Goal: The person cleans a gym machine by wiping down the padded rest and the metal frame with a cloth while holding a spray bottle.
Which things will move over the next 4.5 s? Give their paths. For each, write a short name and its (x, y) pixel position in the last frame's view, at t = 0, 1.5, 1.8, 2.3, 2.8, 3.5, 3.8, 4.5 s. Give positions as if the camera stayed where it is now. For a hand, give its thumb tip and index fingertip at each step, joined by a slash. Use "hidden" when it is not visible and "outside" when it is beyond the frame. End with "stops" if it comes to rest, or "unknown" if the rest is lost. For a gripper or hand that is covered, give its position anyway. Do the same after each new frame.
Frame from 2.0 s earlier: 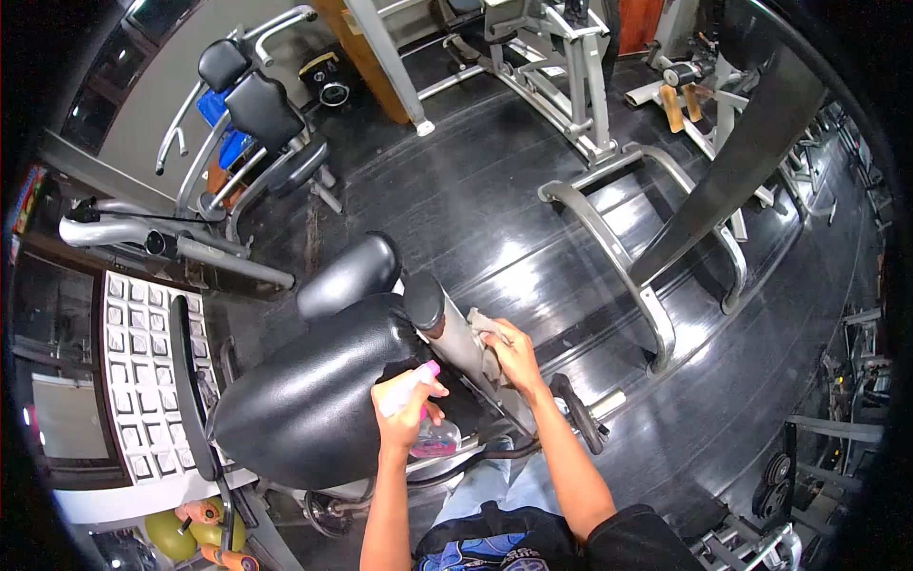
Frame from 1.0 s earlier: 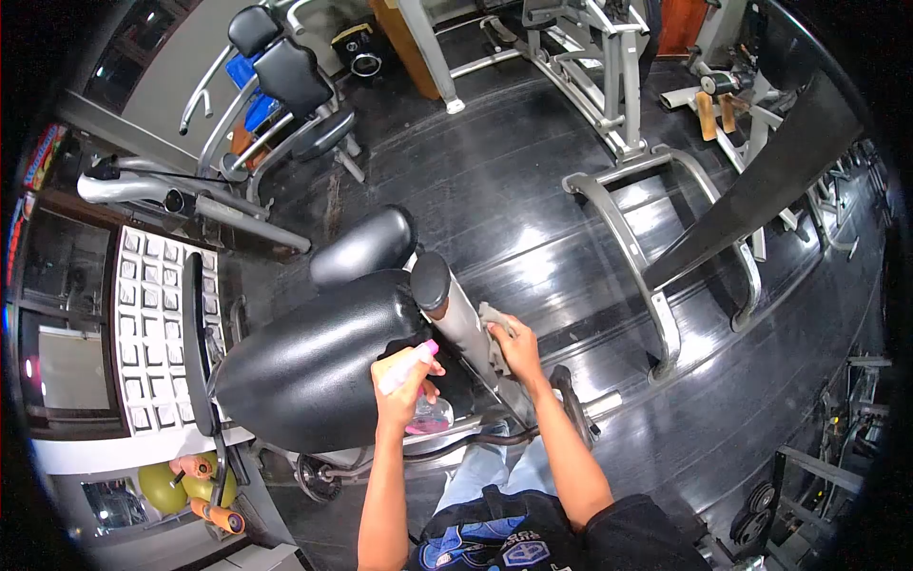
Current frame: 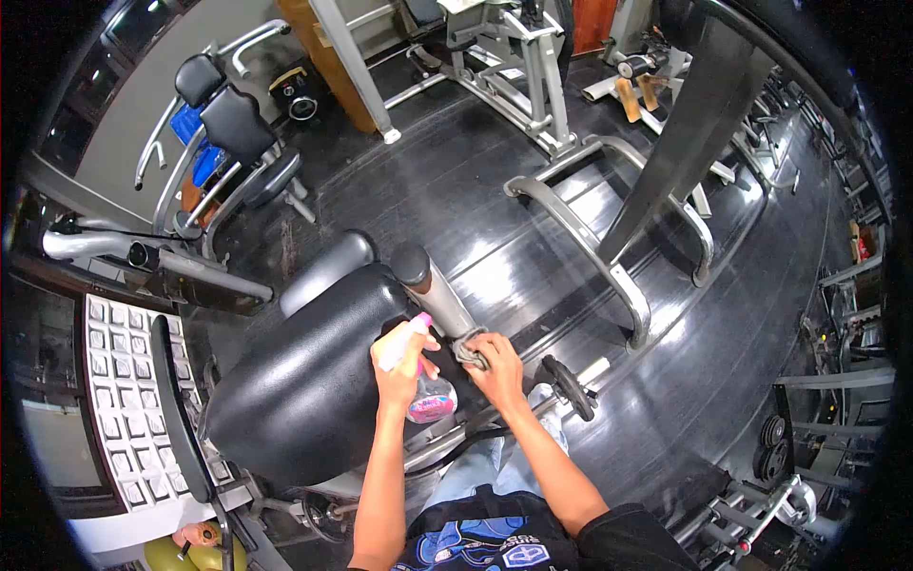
clear spray bottle with pink nozzle: (424, 380) (455, 389) (457, 391) (463, 390) (478, 397) stops
gray cleaning cloth: (469, 350) (490, 346) (490, 339) (494, 347) (492, 343) (509, 367) (511, 377) (517, 381)
left hand: (420, 328)/(431, 324) (469, 364)/(470, 379) (469, 361)/(471, 377) (473, 364)/(472, 376) (490, 377)/(487, 391) (488, 385)/(485, 399) stops
right hand: (468, 365)/(470, 346) (485, 341)/(486, 343) (487, 336)/(485, 332) (491, 350)/(493, 342) (488, 341)/(488, 337) (506, 371)/(504, 364) (510, 374)/(514, 372) (514, 381)/(520, 376)

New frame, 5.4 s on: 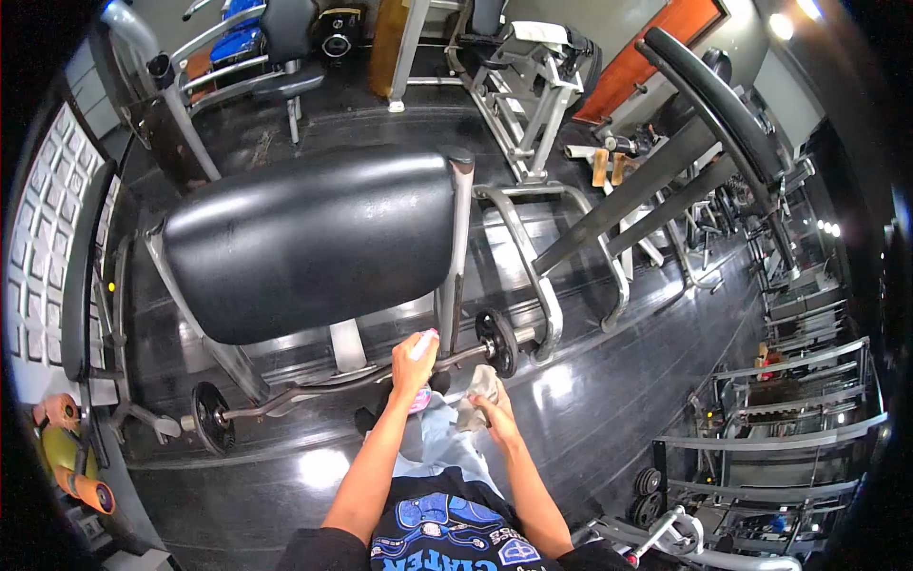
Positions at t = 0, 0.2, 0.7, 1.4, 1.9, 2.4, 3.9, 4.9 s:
clear spray bottle with pink nozzle: (418, 377) (415, 384) (408, 388) (381, 326) (377, 329) (372, 328) (372, 326) (368, 461)
gray cleaning cloth: (481, 391) (485, 403) (500, 395) (438, 325) (432, 336) (430, 339) (437, 344) (476, 442)
left hand: (438, 338)/(430, 351) (428, 337)/(423, 353) (417, 338)/(416, 352) (401, 318)/(397, 323) (393, 323)/(391, 327) (392, 318)/(392, 323) (388, 316)/(386, 326) (374, 412)/(379, 411)
right hand: (471, 399)/(481, 372) (475, 412)/(492, 383) (489, 400)/(511, 374) (452, 331)/(433, 316) (434, 331)/(437, 327) (427, 328)/(429, 319) (443, 355)/(442, 352) (493, 452)/(480, 431)

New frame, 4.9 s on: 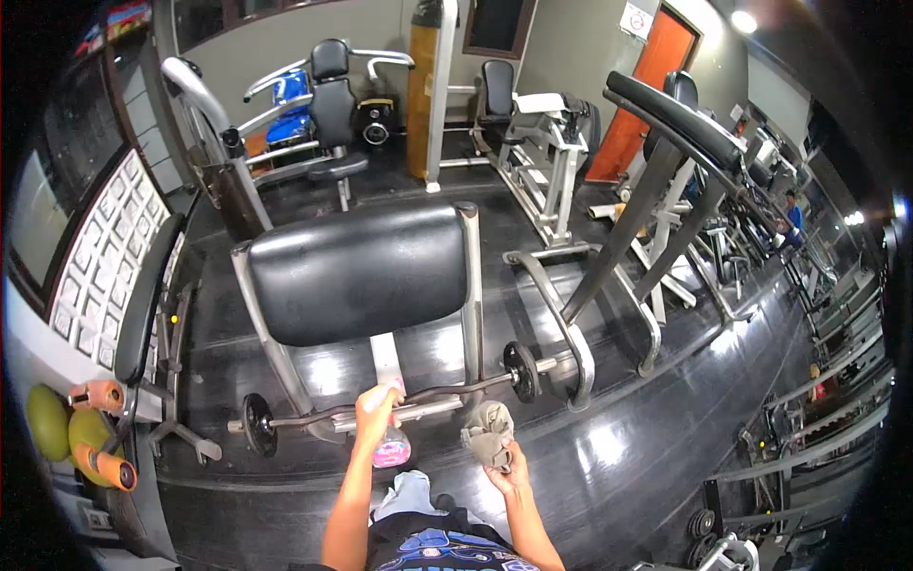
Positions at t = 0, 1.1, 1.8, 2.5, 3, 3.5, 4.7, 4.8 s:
clear spray bottle with pink nozzle: (388, 434) (237, 462) (268, 405) (262, 401) (252, 375) (251, 385) (264, 404) (265, 408)
gray cleaning cloth: (488, 434) (312, 446) (321, 420) (319, 424) (288, 378) (284, 373) (315, 398) (316, 402)
left hand: (397, 389)/(402, 393) (235, 428)/(243, 436) (279, 389)/(271, 394) (279, 378)/(267, 385) (263, 362)/(260, 365) (263, 369)/(263, 373) (277, 395)/(274, 400) (278, 399)/(274, 406)
right hand: (502, 440)/(493, 427) (319, 439)/(312, 430) (323, 418)/(326, 414) (319, 419)/(326, 419) (281, 365)/(294, 364) (283, 361)/(293, 361) (306, 396)/(315, 397) (313, 400)/(319, 406)

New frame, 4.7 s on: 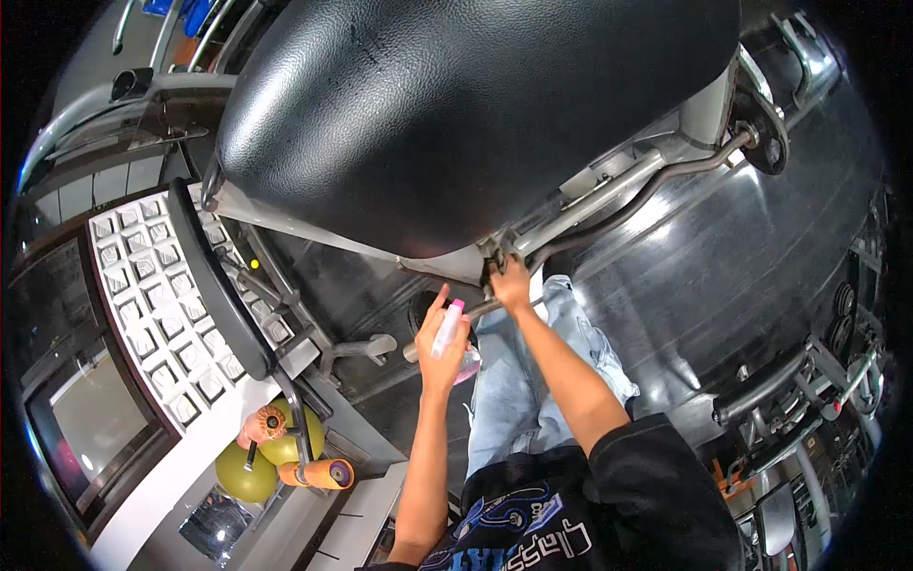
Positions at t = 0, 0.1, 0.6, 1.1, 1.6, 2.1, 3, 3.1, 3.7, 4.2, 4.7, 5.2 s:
clear spray bottle with pink nozzle: (455, 344) (459, 346) (465, 348) (444, 365) (357, 426) (298, 423) (203, 279) (207, 254) (205, 224) (199, 214) (194, 225) (199, 233)
gray cleaning cloth: (498, 253) (495, 251) (489, 256) (498, 286) (419, 377) (379, 423) (325, 377) (295, 363) (225, 155) (212, 181) (229, 160) (257, 218)
left hand: (463, 315)/(464, 325) (467, 318)/(468, 331) (470, 319)/(471, 321) (429, 330)/(435, 333) (345, 402)/(352, 403) (285, 403)/(293, 406) (168, 214)/(207, 226) (184, 190)/(220, 207) (198, 165)/(222, 182) (196, 161)/(215, 180) (187, 175)/(209, 193) (198, 196)/(212, 212)
right hand: (486, 259)/(494, 249) (491, 252)/(501, 251) (481, 249)/(489, 246) (488, 293)/(490, 282) (406, 389)/(413, 353) (367, 430)/(378, 399) (302, 389)/(324, 333) (269, 369)/(297, 313) (229, 168)/(227, 145) (214, 211)/(216, 180) (226, 188)/(239, 150) (248, 233)/(262, 205)

